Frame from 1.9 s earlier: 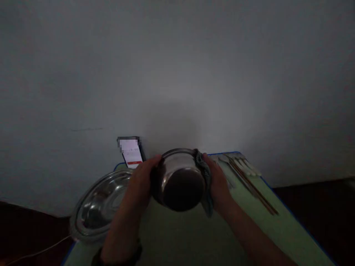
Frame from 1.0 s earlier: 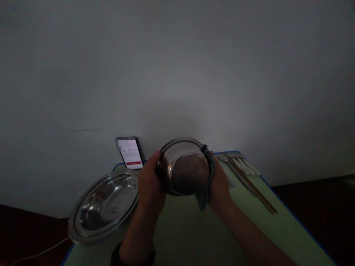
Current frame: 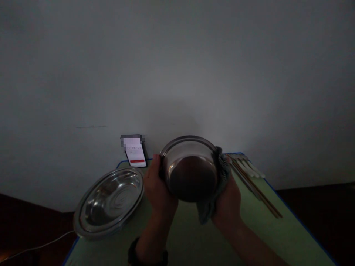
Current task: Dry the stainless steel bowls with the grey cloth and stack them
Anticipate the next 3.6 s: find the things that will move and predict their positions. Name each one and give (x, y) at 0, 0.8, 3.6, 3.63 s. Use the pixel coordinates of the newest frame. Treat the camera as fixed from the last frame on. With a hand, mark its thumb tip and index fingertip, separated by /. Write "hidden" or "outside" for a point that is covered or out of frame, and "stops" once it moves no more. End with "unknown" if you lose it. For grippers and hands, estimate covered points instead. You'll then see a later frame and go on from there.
small stainless steel bowl: (189, 169) (187, 195) (191, 175) (191, 176)
grey cloth: (220, 180) (210, 182) (213, 158) (212, 158)
left hand: (162, 162)/(161, 161) (171, 157)/(171, 172) (174, 155)/(174, 161) (176, 157)/(176, 163)
right hand: (222, 161)/(206, 160) (208, 160)/(200, 162) (222, 148)/(209, 146) (220, 148)/(208, 147)

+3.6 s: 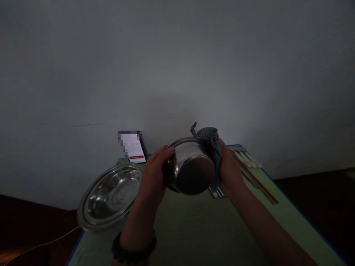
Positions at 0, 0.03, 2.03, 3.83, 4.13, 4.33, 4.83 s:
small stainless steel bowl: (190, 166) (190, 167) (187, 168) (182, 171) (183, 170) (181, 168) (178, 163)
grey cloth: (211, 150) (211, 150) (197, 161) (184, 170) (190, 164) (193, 158) (181, 160)
right hand: (220, 139)/(207, 138) (219, 139)/(207, 139) (203, 155)/(192, 147) (186, 171)/(181, 150) (195, 160)/(187, 146) (201, 153)/(192, 139) (181, 174)/(183, 148)

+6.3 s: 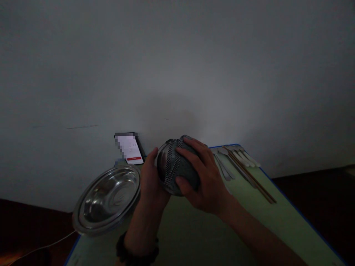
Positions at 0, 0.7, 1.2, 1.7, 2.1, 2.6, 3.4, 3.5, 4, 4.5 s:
small stainless steel bowl: (175, 168) (175, 166) (181, 173) (169, 163) (177, 154) (181, 150) (194, 158) (194, 159) (195, 160) (198, 166)
grey cloth: (180, 166) (178, 164) (182, 168) (185, 159) (195, 152) (196, 152) (198, 157) (198, 158) (201, 157) (214, 156)
left hand: (161, 148)/(171, 148) (161, 150)/(173, 146) (173, 151)/(174, 152) unknown
right hand: (178, 178)/(178, 151) (176, 179)/(176, 153) (181, 175)/(180, 150) (187, 164)/(187, 139) (194, 160)/(196, 132) (190, 169)/(193, 133) (190, 166)/(192, 138) (190, 165)/(191, 138) (194, 163)/(195, 140) (214, 142)/(205, 141)

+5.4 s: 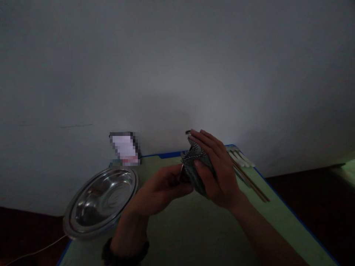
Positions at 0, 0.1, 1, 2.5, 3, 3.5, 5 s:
small stainless steel bowl: (194, 168) (194, 173) (184, 171) (185, 170) (176, 162) (179, 161) (180, 163)
grey cloth: (197, 163) (206, 161) (204, 160) (186, 165) (193, 159) (181, 164) (200, 159)
left hand: (197, 190)/(203, 182) (193, 196)/(203, 188) (174, 155)/(173, 171) (179, 153)/(184, 168) (158, 144)/(171, 144) unknown
right hand: (198, 163)/(189, 139) (205, 152)/(195, 135) (211, 150)/(198, 150) (187, 171)/(181, 145) (195, 162)/(198, 136) (179, 181)/(181, 150) (203, 148)/(195, 136)

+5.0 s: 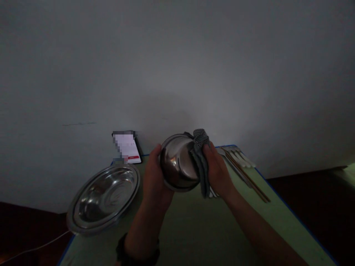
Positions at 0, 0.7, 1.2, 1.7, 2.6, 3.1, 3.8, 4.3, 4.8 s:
small stainless steel bowl: (181, 163) (181, 171) (180, 171) (177, 168) (188, 165) (180, 161) (177, 188) (170, 160) (180, 173)
grey cloth: (201, 158) (182, 169) (180, 168) (196, 160) (210, 147) (206, 149) (194, 161) (201, 168) (206, 153)
left hand: (164, 145)/(174, 145) (173, 150)/(177, 151) (175, 159)/(174, 151) (162, 148)/(172, 147) (167, 144)/(175, 153) (159, 141)/(168, 147) (175, 154)/(171, 168) (142, 143)/(149, 149) (161, 149)/(161, 155)
right hand: (204, 147)/(196, 136) (182, 174)/(181, 148) (178, 178)/(179, 149) (198, 158)/(191, 145) (209, 142)/(197, 145) (209, 143)/(198, 152) (193, 160)/(186, 165) (193, 172)/(191, 158) (205, 145)/(193, 153)

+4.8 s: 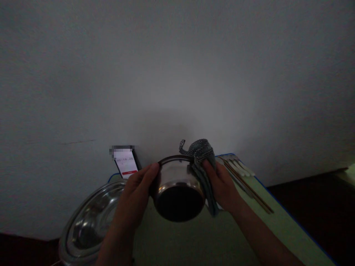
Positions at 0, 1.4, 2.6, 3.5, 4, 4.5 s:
small stainless steel bowl: (178, 188) (173, 176) hidden (180, 170) (173, 168) (175, 168)
grey cloth: (203, 166) (201, 175) (214, 154) (184, 174) (180, 173) (185, 170)
left hand: (159, 165)/(160, 170) (146, 160)/(157, 165) unknown
right hand: (201, 159)/(191, 167) (205, 164)/(194, 165) (224, 144)/(208, 142) (192, 170)/(191, 162) (192, 196)/(182, 174) (206, 168)/(196, 164)

